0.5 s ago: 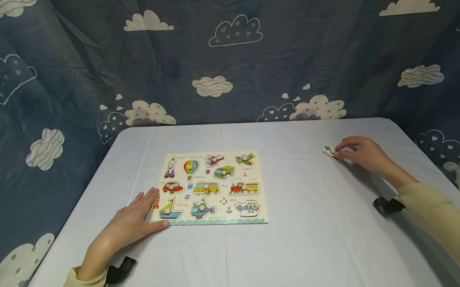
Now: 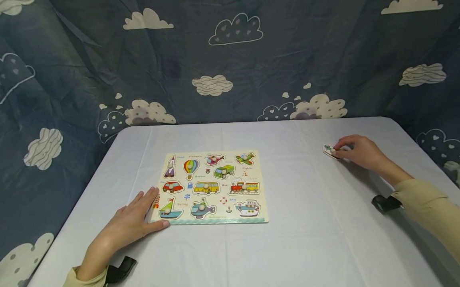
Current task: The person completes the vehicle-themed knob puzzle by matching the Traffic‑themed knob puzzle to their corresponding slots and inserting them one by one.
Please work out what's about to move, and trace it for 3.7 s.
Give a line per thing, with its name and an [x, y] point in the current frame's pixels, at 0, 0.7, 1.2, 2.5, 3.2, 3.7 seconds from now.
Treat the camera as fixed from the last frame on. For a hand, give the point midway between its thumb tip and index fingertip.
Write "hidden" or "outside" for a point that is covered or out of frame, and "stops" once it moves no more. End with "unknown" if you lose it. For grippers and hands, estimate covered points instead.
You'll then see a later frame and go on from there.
white ship puzzle piece: [331, 151] [324, 155] [311, 163] [272, 190] [249, 209] [245, 210]
right hand: [339, 150] [331, 154] [318, 165] [280, 191] [259, 209] [254, 210]

